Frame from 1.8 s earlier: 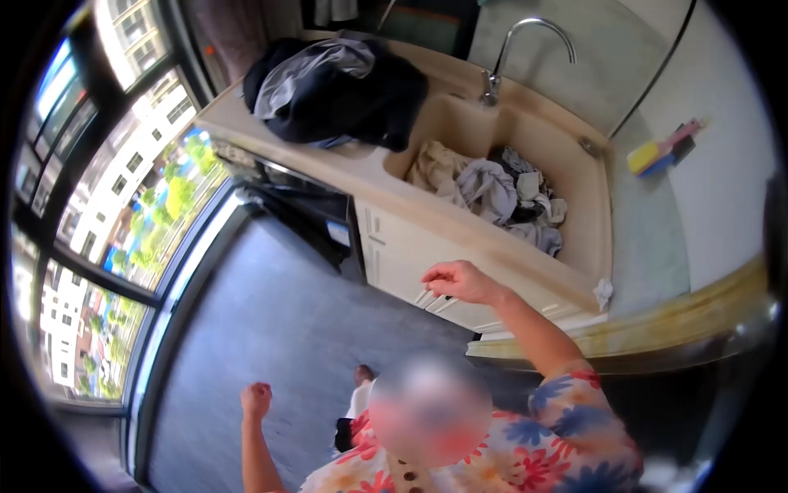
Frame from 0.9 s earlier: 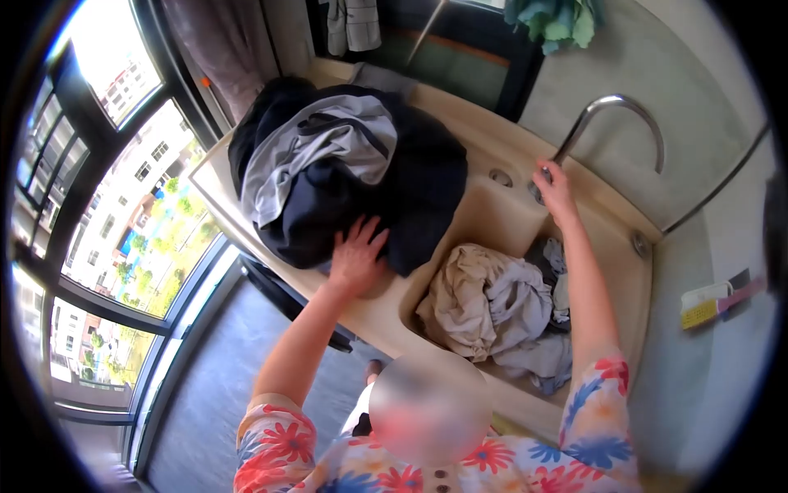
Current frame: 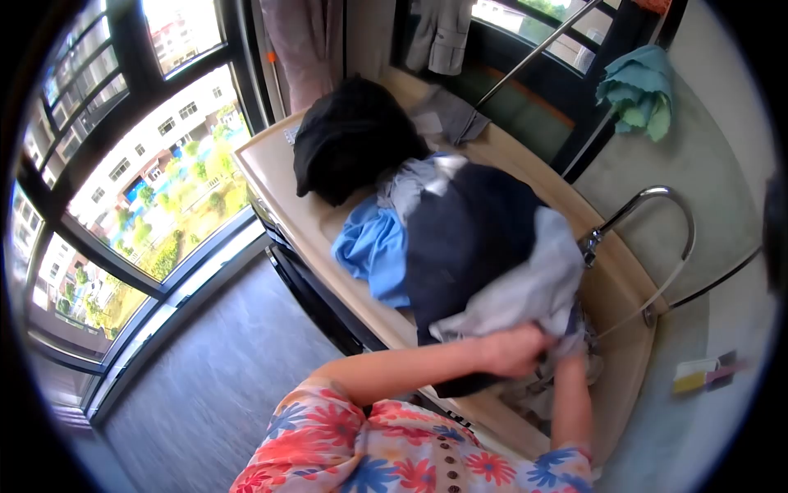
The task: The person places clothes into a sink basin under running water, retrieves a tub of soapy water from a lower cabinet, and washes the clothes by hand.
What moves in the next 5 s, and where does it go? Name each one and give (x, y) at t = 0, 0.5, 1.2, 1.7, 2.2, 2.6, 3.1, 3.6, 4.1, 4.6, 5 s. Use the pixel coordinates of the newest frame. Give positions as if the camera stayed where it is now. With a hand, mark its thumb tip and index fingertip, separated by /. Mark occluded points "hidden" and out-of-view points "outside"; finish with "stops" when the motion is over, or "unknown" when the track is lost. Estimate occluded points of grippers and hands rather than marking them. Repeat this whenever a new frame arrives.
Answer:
navy garment with grey lining: (492, 265) (542, 348) (592, 392) (527, 281) stops
light blue shirt: (373, 246) (373, 246) (488, 302) (526, 353) (530, 355) (545, 356) stops
crumpled grey garment: (416, 182) (416, 182) (570, 279) (605, 348) (605, 348) (605, 348) (605, 348) (605, 348) (605, 348) (605, 348) hidden
small purple-blue garment: hidden (512, 219) (512, 219) (512, 219) (544, 279) (500, 320) stops
black T-shirt: (351, 138) (351, 138) (351, 138) (351, 138) (351, 138) (351, 138) (363, 132) (489, 282) (530, 339) (590, 389) (578, 384)
white garment with blue print: hidden hidden (430, 126) (430, 126) (430, 126) (430, 126) (430, 126) (430, 126) (357, 189) (369, 196) (514, 277)
left hand: (531, 363)/(548, 344) (423, 259)/(428, 220) (574, 352)/(595, 323) (507, 278)/(523, 261) (528, 280)/(530, 273) (488, 283)/(505, 265) (329, 138)/(325, 121) (513, 360)/(531, 318) (372, 209)/(355, 169) (378, 193)/(376, 188) (541, 274)/(542, 257)
right hand: (550, 293)/(540, 281) (588, 378)/(593, 369) (621, 390)/(626, 375) (528, 389)/(539, 363) (548, 392)/(544, 386) (554, 394)/(553, 388) (561, 390)/(561, 383) (541, 332)/(549, 307) (575, 374)/(575, 361) (640, 414)/(640, 403) (622, 396)/(635, 382)

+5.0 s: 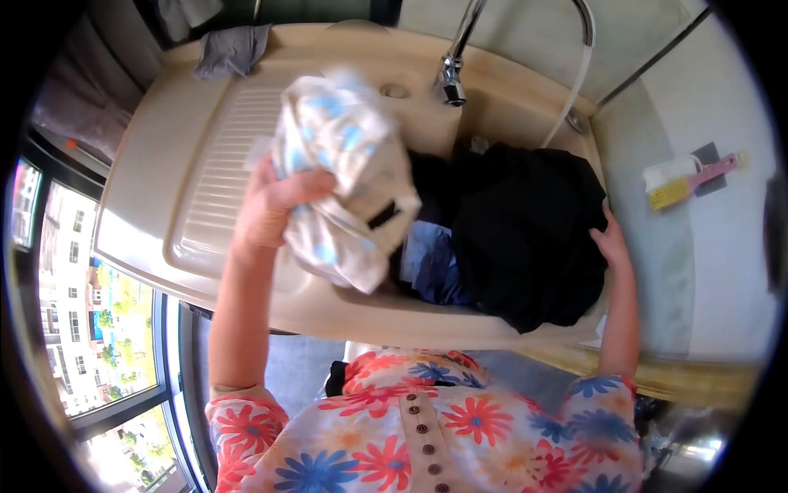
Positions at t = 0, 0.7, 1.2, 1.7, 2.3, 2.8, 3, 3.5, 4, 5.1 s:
light blue shirt: (431, 261) (431, 261) (449, 272) (443, 259) (392, 256) stops
black T-shirt: (529, 234) (521, 219) (506, 209) stops
white garment with blue print: (342, 179) (395, 211) (395, 211) (392, 193) (367, 194) (391, 200) (453, 184) (444, 179) stops
beige garment: hidden hidden hidden hidden hidden hidden hidden (411, 275) (406, 259) (481, 180)
left hand: (327, 176)/(334, 145) (297, 242)/(293, 216) (414, 298)/(421, 285) (389, 205)/(399, 185) (284, 246)/(286, 231) (238, 269)/(238, 257) (242, 268)/(241, 258) (243, 265)/(243, 258) (243, 264)/(243, 256) (454, 197)/(455, 157)
right hand: (591, 229)/(599, 205) (541, 214)/(548, 192) (463, 273)/(457, 261) (480, 256)/(473, 249) (374, 290)/(361, 271) (395, 220)/(393, 203) (473, 208)/(474, 201) (434, 280)/(425, 275) (426, 277)/(421, 249) (535, 150)/(524, 130)

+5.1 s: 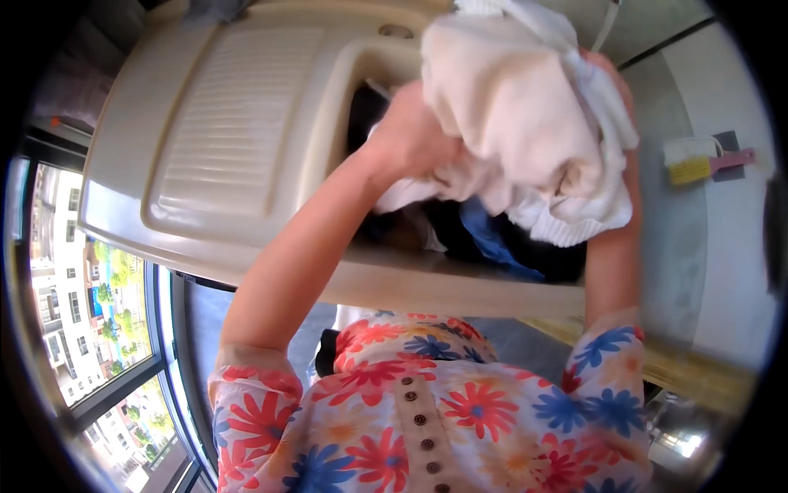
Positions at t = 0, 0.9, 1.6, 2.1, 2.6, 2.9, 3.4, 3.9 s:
black T-shirt: (548, 255) (548, 255) (548, 255) (548, 255) (548, 255) (548, 255) (623, 202) (749, 221)
beige garment: (511, 117) (356, 122) (425, 135) (415, 127) (437, 175) (437, 164) (418, 171) (423, 174)
pale grey garment: (591, 173) hidden (575, 69) (394, 125) (394, 125) (394, 125) hidden hidden
left hand: (474, 137)/(476, 91) (293, 27)/outside (406, 82)/(415, 57) (422, 65)/(423, 50) (482, 161)/(470, 133) (474, 171)/(445, 112) (439, 168)/(422, 129) (442, 159)/(429, 132)
right hand: (574, 91)/(558, 69) (424, 234)/(422, 233) (585, 66)/(571, 59) (615, 109)/(598, 104) (590, 193)/(599, 181) (570, 222)/(586, 211) (609, 183)/(603, 171) (685, 157)/(683, 145)

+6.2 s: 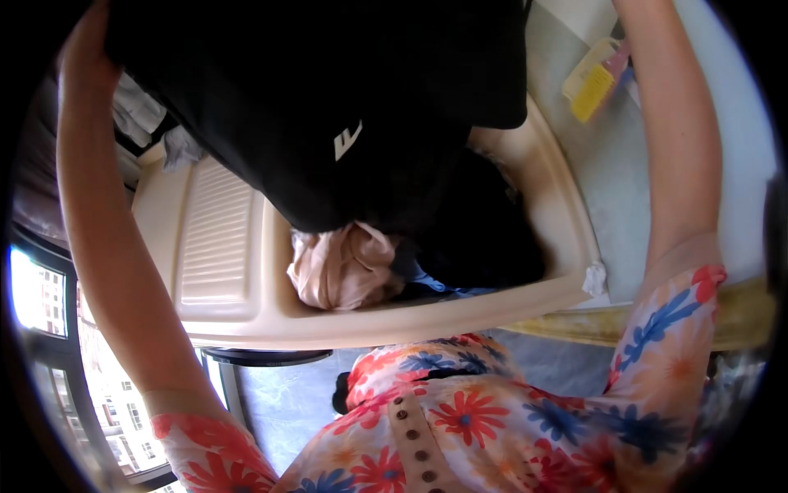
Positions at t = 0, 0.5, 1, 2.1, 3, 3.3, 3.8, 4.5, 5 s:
navy garment with grey lining: (486, 240) (486, 240) (486, 240) (415, 269) (409, 253) stops
black T-shirt: hidden hidden (333, 100) (360, 162) (343, 161) stops
light grey shorts with dark waistband: hidden hidden hidden (481, 192) (476, 169) (477, 150) (448, 176) (476, 166) (511, 160)

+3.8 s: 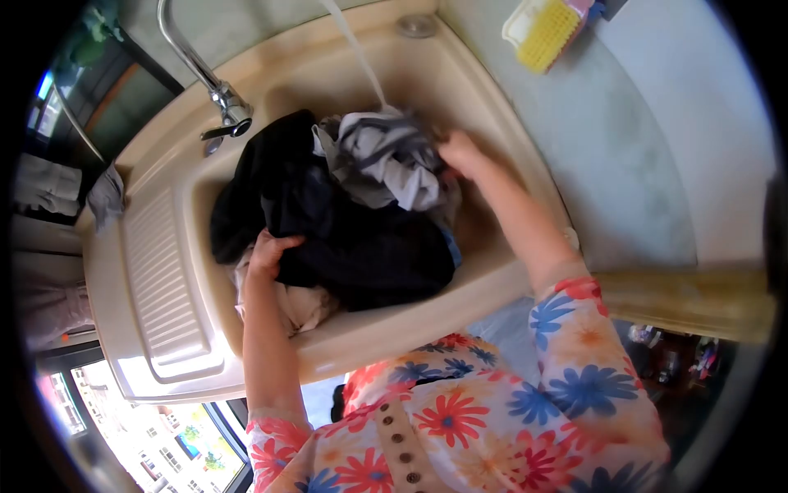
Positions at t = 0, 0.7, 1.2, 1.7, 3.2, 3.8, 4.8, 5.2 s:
navy garment with grey lining: (369, 253) (371, 251) (369, 248) (372, 251) (428, 253) stops
black T-shirt: (268, 173) (268, 173) (268, 173) (268, 173) (268, 173) (268, 173) (328, 157) (333, 160)
beige garment: (299, 304) (299, 304) (299, 304) (299, 304) (274, 320) (327, 274) (364, 260) (371, 262)
light grey shorts with dark waistband: (392, 158) (419, 144) (458, 138) (427, 160) (432, 150) stops
round metal drain stopper: (416, 26) (416, 26) (416, 26) (416, 26) hidden hidden (412, 27) (432, 34)
left hand: (302, 239)/(297, 219) (304, 237)/(297, 216) (304, 237)/(299, 215) (306, 235)/(299, 211) (302, 281)/(288, 258) (373, 286)/(361, 237) (286, 208)/(272, 209) (287, 209)/(299, 218)
right hand: (426, 144)/(432, 149) (432, 138)/(438, 141) (494, 69)/(476, 63) (419, 142)/(405, 101) (370, 53)/(366, 51) (263, 165)/(260, 158) (412, 23)/(415, 18) (417, 25)/(425, 21)

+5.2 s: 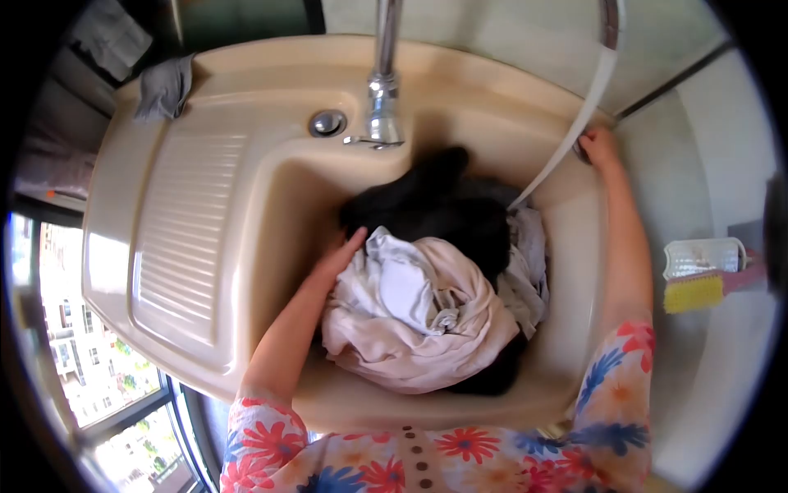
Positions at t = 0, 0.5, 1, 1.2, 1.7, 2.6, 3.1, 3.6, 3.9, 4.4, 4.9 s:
navy garment with grey lining: (495, 367) (445, 290) (429, 299) (423, 302) (423, 302) (423, 302) (423, 302) hidden hidden hidden hidden
black T-shirt: (431, 210) (537, 218) (494, 240) (494, 240) (505, 237) (510, 239) (508, 229) (445, 276) (445, 276) (463, 242) (473, 194)
beige garment: (419, 333) (498, 383) (462, 375) (462, 375) (462, 375) (462, 375) (462, 375) (501, 364) (401, 337) (404, 322) (418, 328)
round metal drain stopper: (584, 149) (415, 258) (372, 268) (389, 268) (399, 259) (410, 256) (406, 260) hidden hidden hidden hidden
left hand: (362, 233)/(364, 242) (524, 281)/(523, 260) (434, 329)/(434, 302) (408, 293)/(400, 284) (404, 275)/(405, 266) (422, 295)/(434, 277) (427, 301)/(437, 281) (384, 335)/(391, 316) (337, 322)/(329, 301) (345, 326)/(353, 309) (343, 319)/(350, 310)
right hand: (581, 136)/(587, 134) (442, 244)/(432, 233) (383, 265)/(384, 265) (407, 260)/(411, 254) (432, 245)/(446, 222) (435, 244)/(448, 226) (416, 253)/(425, 232) (501, 362)/(509, 316) (377, 305)/(382, 276) (492, 268)/(510, 238) (512, 217)/(514, 203)

